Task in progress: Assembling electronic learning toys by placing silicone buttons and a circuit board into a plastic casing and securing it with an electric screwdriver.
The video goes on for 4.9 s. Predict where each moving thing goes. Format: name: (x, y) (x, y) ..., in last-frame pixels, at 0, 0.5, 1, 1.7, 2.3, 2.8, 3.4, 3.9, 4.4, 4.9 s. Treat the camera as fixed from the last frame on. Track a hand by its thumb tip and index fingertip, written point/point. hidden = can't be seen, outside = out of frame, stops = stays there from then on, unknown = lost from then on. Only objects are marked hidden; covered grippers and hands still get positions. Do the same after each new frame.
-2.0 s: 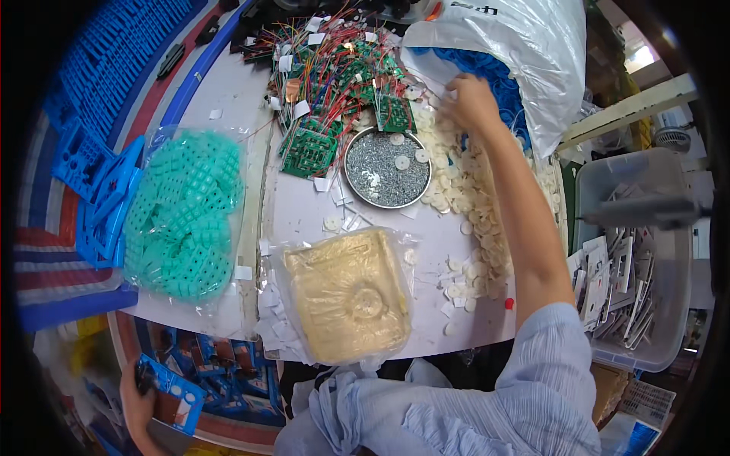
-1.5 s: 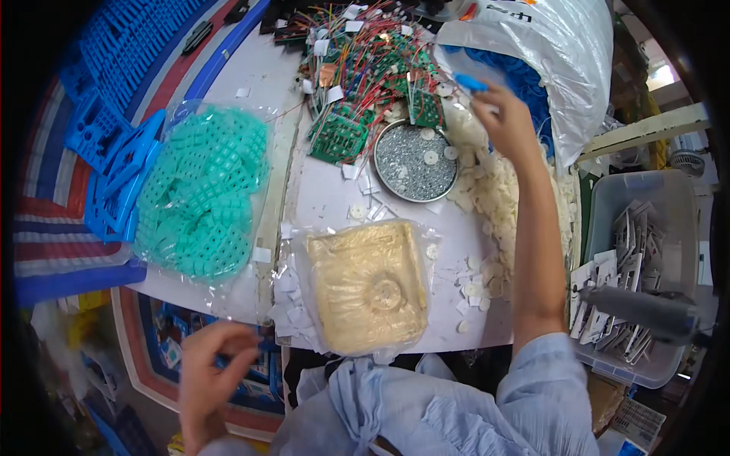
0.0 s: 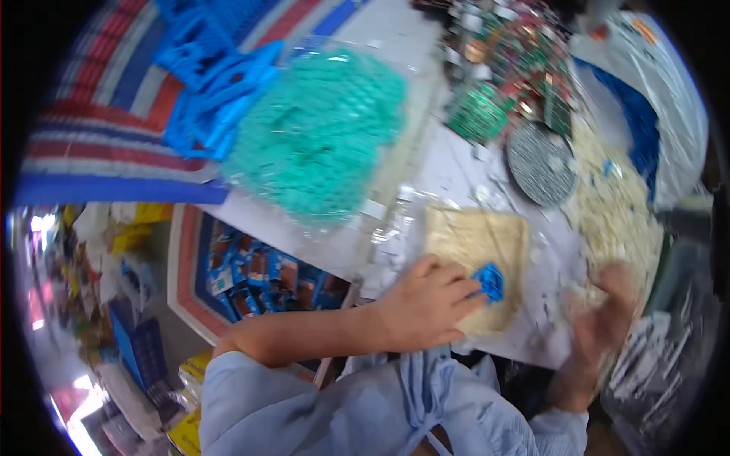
blue plastic casing: (232, 91) (243, 79) (232, 32) (350, 196) (422, 213) (477, 275) (467, 249) (456, 244) (442, 249) (427, 263)
white printed faceplate: hidden hidden hidden hidden (657, 403) (506, 306) (457, 270) (439, 271) (423, 274) (429, 290)
gray electric screwdriver: (690, 222) (675, 304) (695, 309) (671, 325) stops
left hand: (455, 331)/(479, 298) (254, 68)/(222, 79) (193, 48)/(190, 36) (310, 207)/(312, 175) (376, 219)/(380, 188) (468, 300)/(474, 247) (417, 282)/(415, 225) (399, 282)/(395, 227) (389, 288)/(382, 232) (361, 293)/(377, 251)
right hand: (570, 304)/(595, 280) (691, 291)/(695, 269) (678, 283)/(695, 254) (654, 345)/(673, 339) (663, 411)/(666, 395) (518, 298)/(535, 259) (484, 317)/(514, 241) (473, 326)/(505, 236) (464, 326)/(488, 240) (468, 323)/(465, 252)

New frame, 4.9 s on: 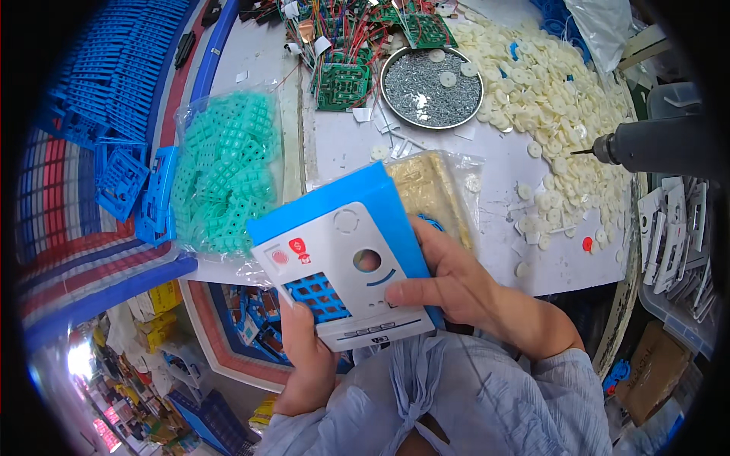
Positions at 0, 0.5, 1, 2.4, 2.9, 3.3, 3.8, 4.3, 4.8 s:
blue plastic casing: (342, 249) (361, 198) (381, 219) (398, 224) (397, 233) (403, 225) stops
white printed faceplate: (346, 274) (363, 217) (382, 240) (385, 189) (388, 197) (392, 191) stops
left hand: (288, 302)/(297, 258) (308, 249)/(315, 210) (310, 228)/(328, 193) (392, 308)/(390, 281) (398, 312)/(398, 280) (389, 301)/(390, 262) (384, 293)/(384, 256) (353, 276)/(344, 267) (378, 280)/(363, 287)
right hand: (385, 293)/(364, 222) (429, 272)/(409, 212) (445, 273)/(423, 239) (468, 243)/(439, 211) (465, 255)/(440, 212) (469, 241)/(454, 204) (539, 153)/(539, 147) (516, 188)/(519, 185) (459, 215)/(476, 216)

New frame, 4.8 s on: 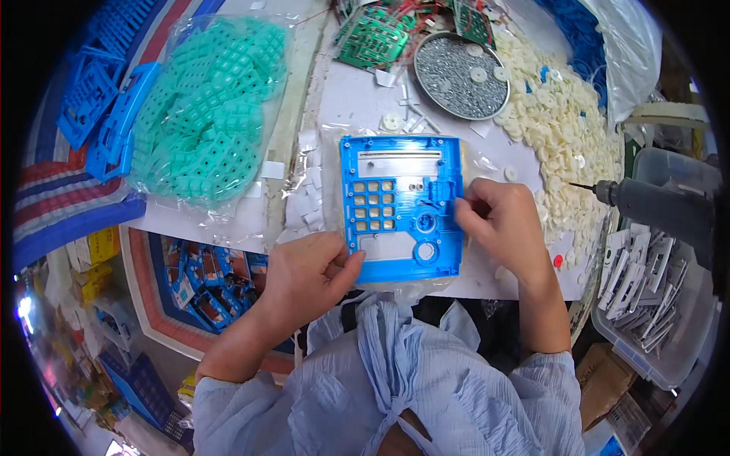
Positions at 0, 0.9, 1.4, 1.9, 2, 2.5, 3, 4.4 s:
blue plastic casing: (401, 209) (445, 203) (437, 171) (410, 209) (407, 214) (403, 210) (403, 203) (398, 198)
white printed faceplate: (399, 165) (435, 146) (432, 117) (407, 163) (404, 169) (401, 167) stops
small white plastic disc: (509, 190) (518, 178) hidden hidden hidden hidden (514, 173) (425, 226)
left hand: (358, 258)/(340, 263) (413, 235)/(397, 246) (394, 262)/(370, 275) (369, 271)/(341, 288) (370, 275)/(340, 293) (363, 269)/(333, 284) (392, 275)/(410, 236) (396, 254)/(412, 233)
right hand: (457, 207)/(471, 212) (498, 183)/(506, 165) (503, 170)/(512, 145) (468, 208)/(467, 186) (464, 211)/(462, 190) (455, 212)/(455, 195) (502, 192)/(504, 174) (433, 232)/(450, 233)

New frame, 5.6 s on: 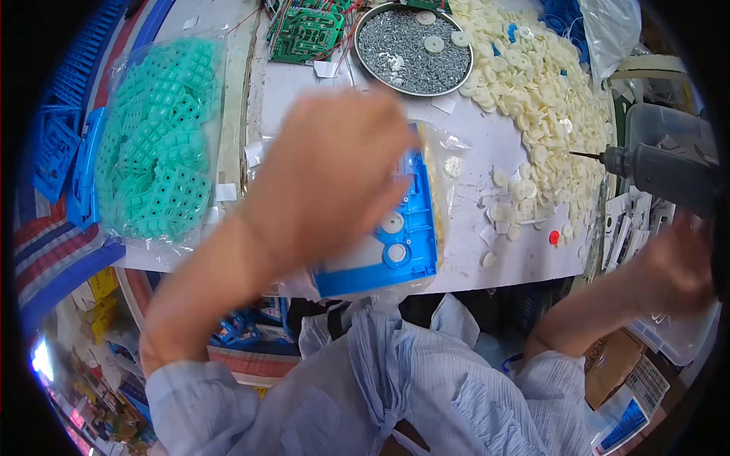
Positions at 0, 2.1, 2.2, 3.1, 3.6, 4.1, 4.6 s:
blue plastic casing: (388, 228) (364, 203) (363, 204) (358, 214) stops
white printed faceplate: (356, 255) (353, 163) stops
gray electric screwdriver: (671, 177) (620, 293) (615, 293) (672, 204) (660, 161) (670, 195) (670, 195)
green silicone button pad: hidden hidden hidden hidden (159, 201) (145, 215) (337, 307)
left hand: (402, 168)/(409, 141) (389, 277)/(387, 236) (388, 276)/(387, 236) (241, 213)/(227, 189) (173, 200)/(158, 191) (140, 223)/(127, 202) (341, 314)/(338, 322)

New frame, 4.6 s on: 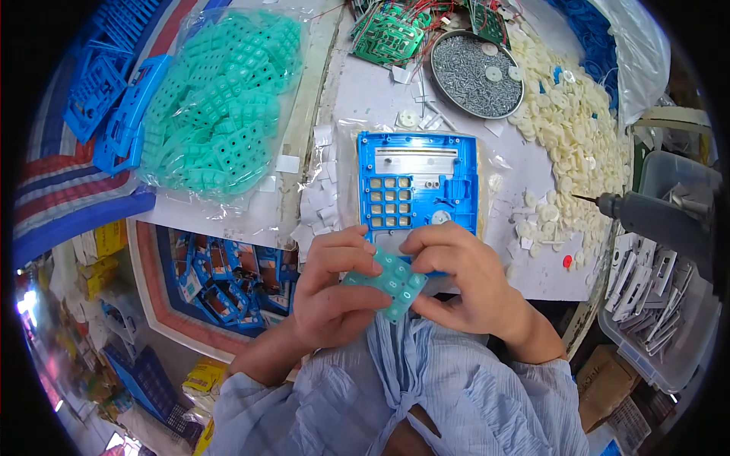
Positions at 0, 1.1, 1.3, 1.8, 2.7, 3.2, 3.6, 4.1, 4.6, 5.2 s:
green silicone button pad: (388, 283) (386, 236) (380, 213) (382, 206) (395, 207) stops
circuit board with wires: (388, 35) (388, 35) (388, 35) (388, 35) (391, 34) (412, 42) (364, 59) (321, 127) (328, 159) (311, 169)
left hand: (383, 294)/(387, 297) (342, 263)/(345, 247) (349, 261)/(361, 249) (360, 251)/(373, 234) (367, 52)/(336, 49) (426, 96)/(409, 76) (336, 83)/(304, 41) (312, 142)/(316, 117) (303, 163)/(316, 122) (278, 168)/(301, 134)
right hand: (410, 296)/(410, 265) (402, 238)/(390, 225) (385, 210)/(374, 192) (394, 209)/(376, 172) (422, 288)/(419, 232) (446, 45)/(419, 33) (402, 44)/(389, 47) (451, 122)/(427, 126) (411, 136)/(412, 123) (386, 154)/(394, 144)

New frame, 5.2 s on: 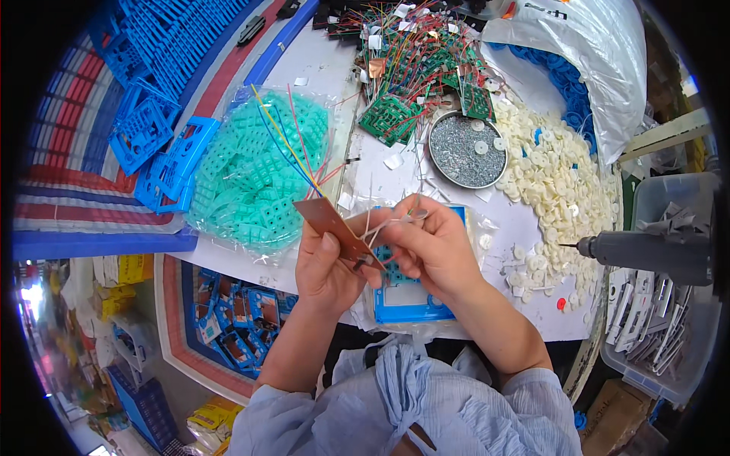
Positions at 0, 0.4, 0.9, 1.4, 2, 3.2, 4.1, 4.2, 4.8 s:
gray electric screwdriver: (650, 253) (650, 253) (650, 253) (650, 253) (650, 253) (650, 253) (650, 253) (650, 253) (579, 253)
circuit board with wires: (339, 234) (315, 225) (395, 323) (424, 338) (408, 263) (402, 259) (404, 260) (397, 261) hidden
left hand: (315, 231)/(331, 208) (304, 234)/(300, 210) (385, 331)/(386, 316) (414, 358)/(419, 335) (395, 367)/(377, 293) (379, 323)/(388, 286) (455, 135)/(455, 135) (456, 133)/(455, 133) (439, 298)/(438, 290)
right hand: (391, 224)/(397, 216) (428, 297)/(447, 286) (523, 364)/(546, 305) (431, 349)/(420, 323) (406, 260)/(401, 248) (406, 328)/(409, 274) (406, 330)/(402, 281) (427, 339)/(422, 287) (590, 287)/(591, 233)

